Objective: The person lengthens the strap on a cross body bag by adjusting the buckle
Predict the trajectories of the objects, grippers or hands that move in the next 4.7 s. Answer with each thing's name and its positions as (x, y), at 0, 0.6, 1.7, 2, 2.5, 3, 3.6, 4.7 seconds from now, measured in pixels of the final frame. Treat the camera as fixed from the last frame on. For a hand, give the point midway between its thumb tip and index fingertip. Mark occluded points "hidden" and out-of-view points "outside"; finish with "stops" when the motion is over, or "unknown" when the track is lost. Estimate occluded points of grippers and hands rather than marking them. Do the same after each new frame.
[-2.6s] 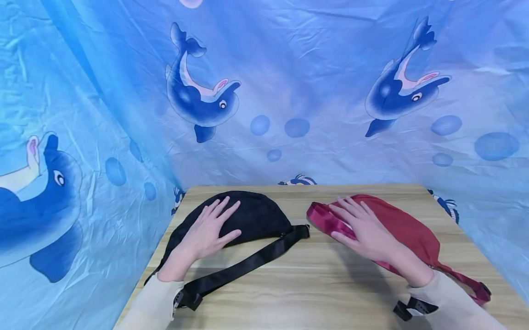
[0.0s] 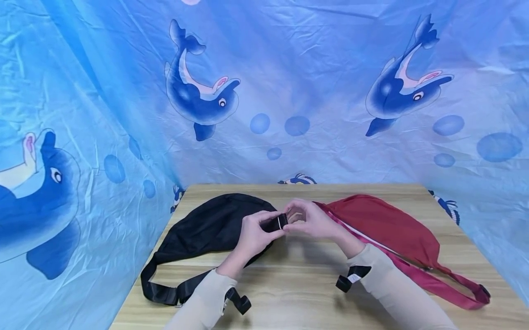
left hand: (280, 222) (276, 218) (276, 218) (275, 219) (274, 218) (275, 219) (271, 213) (268, 213)
right hand: (278, 223) (275, 218) (274, 215) (272, 216) (273, 212) (271, 207) (268, 222) (269, 223)

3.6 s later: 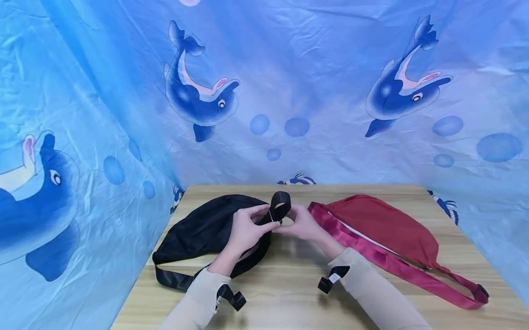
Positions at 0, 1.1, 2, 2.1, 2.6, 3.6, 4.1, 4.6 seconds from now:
right hand: (267, 223) (269, 224) (268, 220) (270, 222) (272, 220) (271, 207) (270, 211) (267, 199)

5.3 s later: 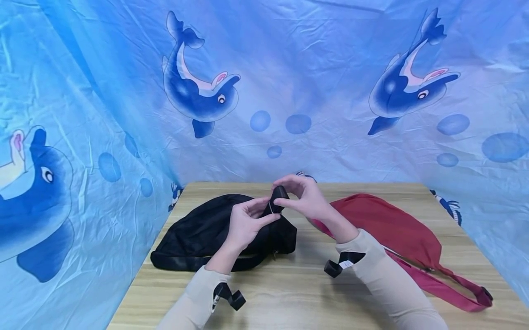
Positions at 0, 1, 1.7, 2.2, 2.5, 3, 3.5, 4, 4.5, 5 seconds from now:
right hand: (268, 197) (269, 209) (271, 217) (271, 215) (270, 214) (267, 212) (266, 213) (267, 214) (269, 206) (271, 211)

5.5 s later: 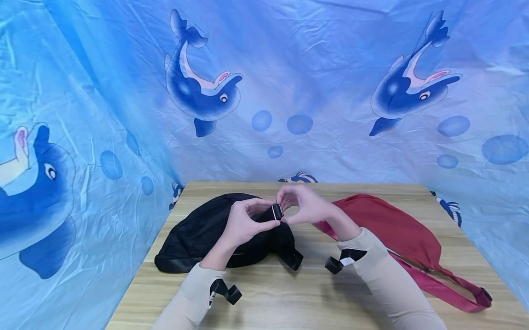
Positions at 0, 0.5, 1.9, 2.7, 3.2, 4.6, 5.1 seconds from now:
left hand: (272, 214) (273, 212) (270, 205) (270, 205) (267, 202) (264, 199) (263, 199)
right hand: (275, 214) (279, 208) (269, 190) (269, 190) (267, 211) stops

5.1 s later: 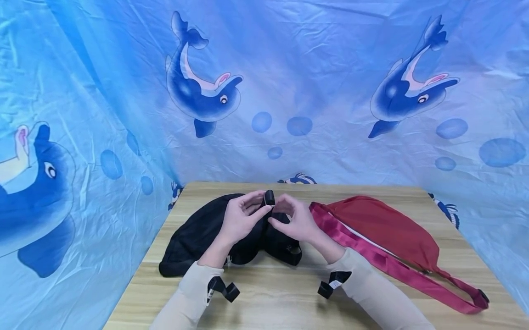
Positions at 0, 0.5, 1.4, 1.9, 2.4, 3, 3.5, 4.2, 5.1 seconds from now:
right hand: (265, 215) (269, 202) (271, 202) (268, 198) (271, 191) (266, 194) (269, 193) (267, 215) (262, 217)

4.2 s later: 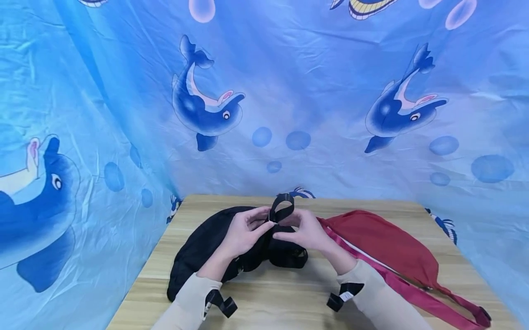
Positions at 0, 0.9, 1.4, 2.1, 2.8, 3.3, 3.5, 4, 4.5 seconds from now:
right hand: (267, 226) (263, 228) (261, 230) (266, 227) (266, 229) (268, 232) (268, 238) (270, 220) (269, 222)

